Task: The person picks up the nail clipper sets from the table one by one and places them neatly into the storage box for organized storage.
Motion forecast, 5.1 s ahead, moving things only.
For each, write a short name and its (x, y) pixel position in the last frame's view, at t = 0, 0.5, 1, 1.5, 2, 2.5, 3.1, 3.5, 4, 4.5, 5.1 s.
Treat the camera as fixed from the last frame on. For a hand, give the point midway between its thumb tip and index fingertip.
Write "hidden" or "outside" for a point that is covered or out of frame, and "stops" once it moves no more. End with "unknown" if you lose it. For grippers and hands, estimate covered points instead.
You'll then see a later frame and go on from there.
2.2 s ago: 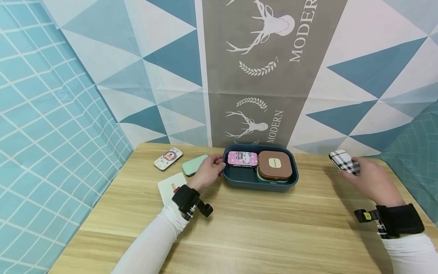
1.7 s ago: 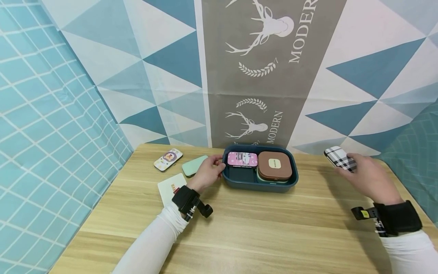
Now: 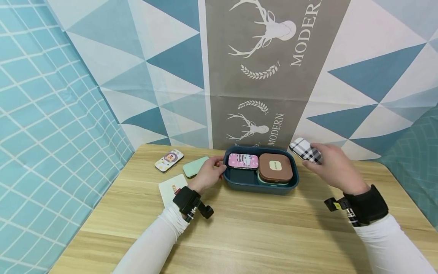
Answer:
black and white plaid case: (306, 151) (289, 150) (272, 151) (261, 154) (250, 161) (242, 167) (240, 170) (240, 171) stops
right hand: (304, 155) (287, 152) (271, 154) (260, 157) (249, 163) (242, 170) (238, 173) (238, 174) (238, 175) (239, 178) (239, 178)

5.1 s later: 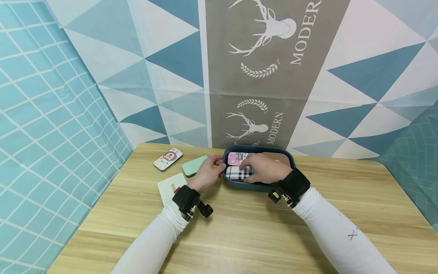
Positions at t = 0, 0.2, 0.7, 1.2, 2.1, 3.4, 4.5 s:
right hand: (239, 177) (239, 177) (239, 177) (239, 178) (240, 178) (259, 160) (288, 157)

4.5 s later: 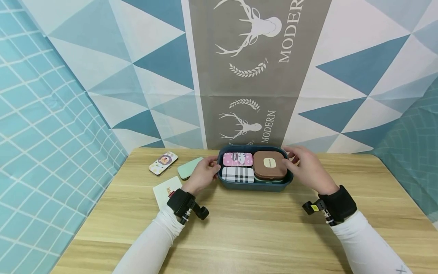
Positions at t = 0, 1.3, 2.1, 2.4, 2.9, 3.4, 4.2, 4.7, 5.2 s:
left hand: (216, 161) (216, 161) (216, 161) (216, 161) (214, 160) (213, 157) (207, 155) (196, 158) (187, 168)
right hand: (281, 156) (286, 163) stops

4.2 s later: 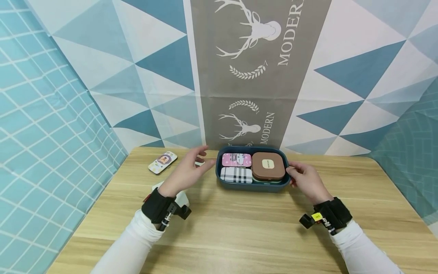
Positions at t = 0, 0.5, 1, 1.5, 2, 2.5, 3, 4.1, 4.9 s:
white square case with orange lettering: (177, 198) (177, 198) (177, 198) (177, 198) (177, 198) (171, 196) (172, 196) (173, 196) (179, 185)
left hand: (206, 155) (195, 158) (186, 167) (179, 175) (175, 186) (175, 194) (173, 198) (172, 196) (178, 186)

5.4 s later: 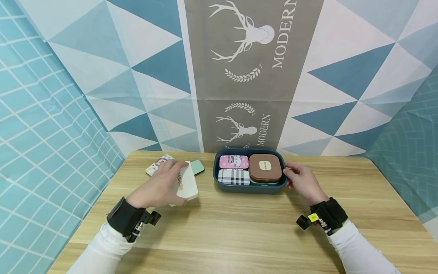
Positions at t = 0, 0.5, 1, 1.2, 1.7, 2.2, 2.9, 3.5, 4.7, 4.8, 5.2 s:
white square case with orange lettering: (181, 182) (190, 178) (199, 173) (203, 171) (213, 167) (221, 165) (232, 164) stops
left hand: (182, 184) (190, 179) (199, 174) (204, 172) (214, 169) (222, 167) (232, 166) stops

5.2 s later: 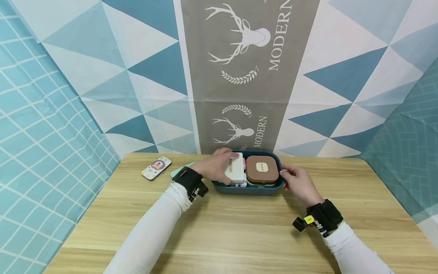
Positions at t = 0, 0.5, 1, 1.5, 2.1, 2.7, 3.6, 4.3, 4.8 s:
left hand: (231, 169) (228, 167) (227, 163) (220, 157) (212, 152) (203, 152) (185, 155) (179, 158) (178, 162)

